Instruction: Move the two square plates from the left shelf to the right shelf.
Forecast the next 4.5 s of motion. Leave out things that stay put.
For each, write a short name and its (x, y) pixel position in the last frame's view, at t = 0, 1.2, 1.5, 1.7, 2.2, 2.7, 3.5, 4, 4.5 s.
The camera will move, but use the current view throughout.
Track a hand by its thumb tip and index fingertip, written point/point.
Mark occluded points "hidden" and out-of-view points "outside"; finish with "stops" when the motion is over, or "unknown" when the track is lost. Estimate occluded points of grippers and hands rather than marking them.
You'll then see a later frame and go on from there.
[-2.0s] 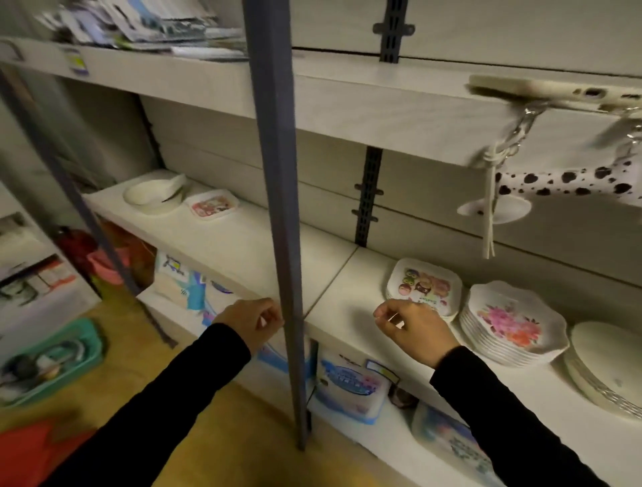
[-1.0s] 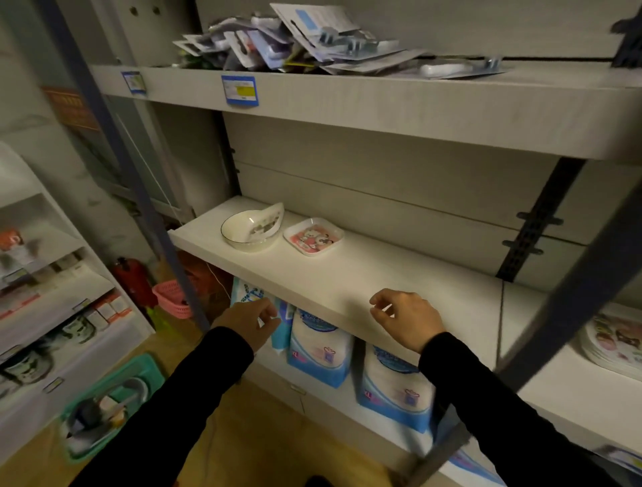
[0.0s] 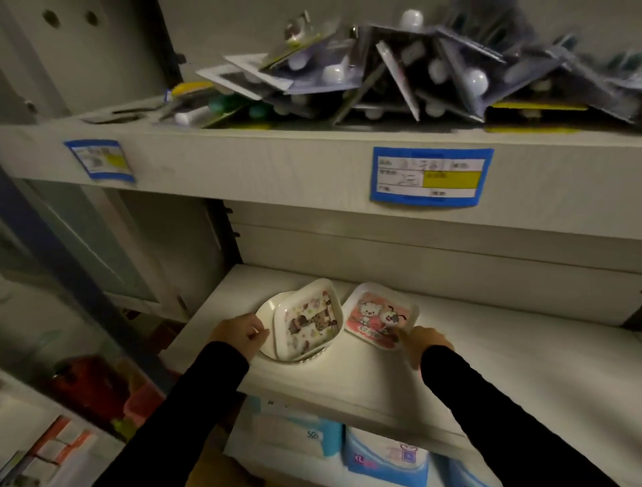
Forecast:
square plate with pink cat and dog print: (379, 317) (438, 337) (456, 361) (495, 391) outside outside outside outside outside
square plate with giraffe cartoon print: (308, 320) (310, 315) (324, 306) (358, 318) (567, 451) outside outside outside outside
left hand: (265, 329)/(260, 332) (280, 324)/(282, 312) (291, 307)/(294, 302) (319, 310)/(326, 305) (506, 408)/(506, 396) outside outside outside outside
right hand: (400, 332)/(409, 344) (479, 368)/(480, 389) (502, 400)/(503, 424) (554, 440)/(552, 466) outside unknown

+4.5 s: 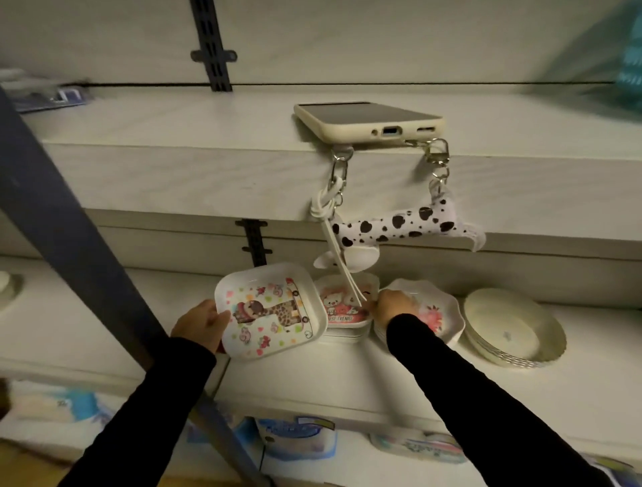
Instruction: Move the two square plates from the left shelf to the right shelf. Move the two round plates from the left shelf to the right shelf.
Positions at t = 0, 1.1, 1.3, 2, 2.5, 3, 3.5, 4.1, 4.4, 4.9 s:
square plate with giraffe cartoon print: (270, 310) (324, 306) (329, 307) (334, 304) stops
left hand: (225, 310)/(221, 312) (294, 288)/(289, 294) (305, 287)/(297, 286) (282, 354)/(272, 347) (95, 423)/(88, 414) outside outside outside outside outside
right hand: (373, 306)/(378, 307) (428, 344)/(427, 352) (434, 351)/(435, 364) (369, 359)/(369, 348) (224, 395)/(229, 374) (18, 416)/(47, 392) outside/(2, 342) outside outside/(4, 293) outside

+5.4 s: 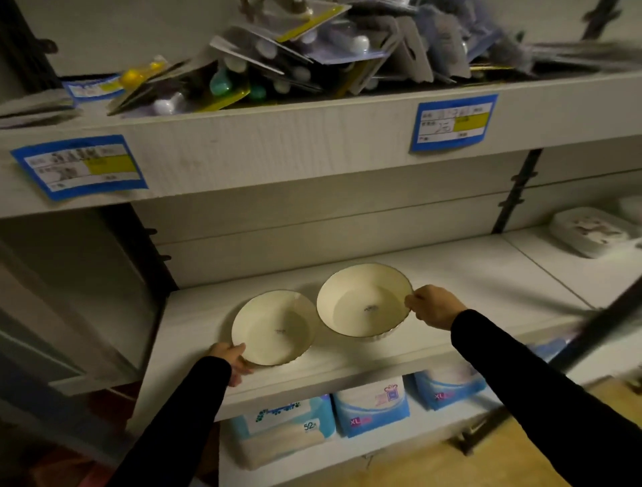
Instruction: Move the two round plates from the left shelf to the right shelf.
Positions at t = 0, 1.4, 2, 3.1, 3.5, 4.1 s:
cream round deep plate: (364, 300) outside outside outside outside hidden
cream round deep plate: (275, 327) outside outside outside outside outside
left hand: (245, 346)/(237, 358) (611, 333)/(624, 349) outside outside outside outside
right hand: (407, 299)/(416, 315) outside outside outside outside outside

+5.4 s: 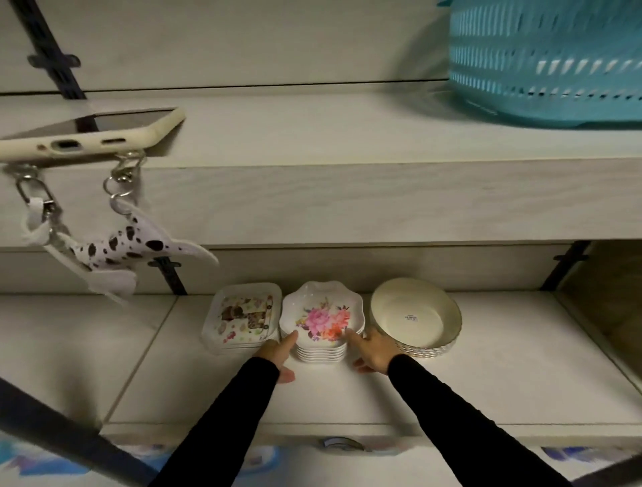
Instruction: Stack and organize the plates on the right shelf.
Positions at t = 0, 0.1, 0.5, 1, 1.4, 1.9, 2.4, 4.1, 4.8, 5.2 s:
square plate with giraffe cartoon print: (244, 314) (244, 314) (244, 314) (244, 314) (244, 314) (244, 314) (244, 314) (250, 319) (324, 361) (330, 370)
stack of scalloped floral plates: (322, 320) (322, 319) (319, 327) (362, 314) (486, 308) (532, 329) stops
stack of square cartoon plates: (243, 320) (243, 320) (243, 320) (243, 320) (243, 320) (243, 320) (243, 320) (249, 325) (324, 369) (330, 376)
left hand: (299, 334)/(287, 345) (300, 331)/(294, 343) (296, 354)/(295, 352) (332, 327)/(324, 332) (462, 321)/(448, 322) (518, 350)/(508, 350) (516, 343)/(502, 348) (212, 338)/(214, 332) (283, 393)/(280, 375) (290, 379)/(283, 359)
right hand: (341, 324)/(356, 332) (337, 323)/(355, 330) (341, 339)/(348, 341) (391, 336)/(395, 327) (524, 331)/(517, 318) (573, 344)/(573, 342) (570, 341)/(574, 347) (277, 331)/(284, 324) (360, 386)/(361, 369) (379, 378)/(389, 369)

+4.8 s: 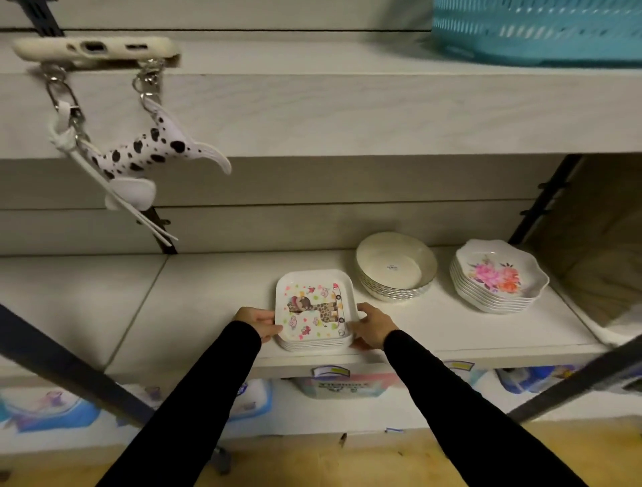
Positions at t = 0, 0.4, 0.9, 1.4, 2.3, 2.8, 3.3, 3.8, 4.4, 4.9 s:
cream round deep plate: (395, 261) (395, 261) (395, 261) (393, 264) (309, 243) (210, 287) (213, 306) (195, 302) stops
stack of cream round plates: (395, 267) (395, 267) (395, 267) (393, 269) (309, 251) (210, 294) (212, 312) (199, 311) stops
left hand: (277, 333)/(274, 320) (285, 319)/(276, 305) (371, 269)/(347, 257) (364, 273)/(356, 273) (271, 265)/(256, 251) (151, 312)/(149, 296) (154, 332)/(160, 322) (249, 296)/(252, 275) (451, 279)/(443, 274) (480, 281)/(468, 272)
right hand: (348, 325)/(348, 312) (365, 315)/(374, 310) (431, 276)/(438, 278) (422, 279)/(424, 269) (347, 260)/(347, 248) (234, 307)/(247, 291) (229, 328)/(238, 316) (297, 288)/(301, 277) (539, 280)/(538, 271) (534, 284)/(529, 275)

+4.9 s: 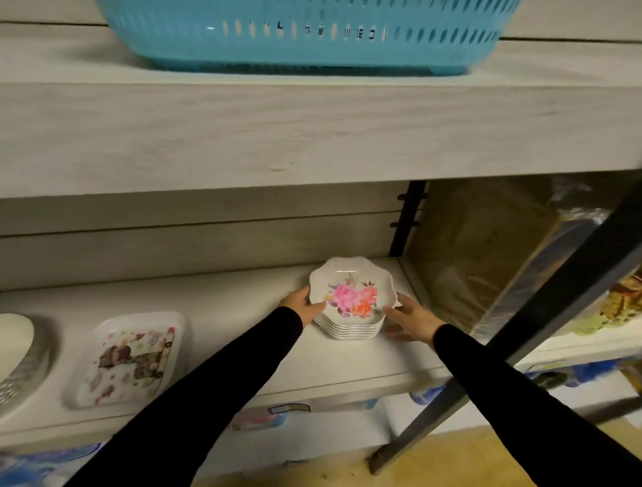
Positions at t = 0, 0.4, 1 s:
stack of scalloped floral plates: (351, 296) (327, 305) (286, 328)
left hand: (326, 306)/(323, 295) (296, 318)/(296, 304) (252, 346)/(251, 324)
right hand: (379, 307)/(385, 294) (355, 314)/(358, 301) (311, 344)/(318, 327)

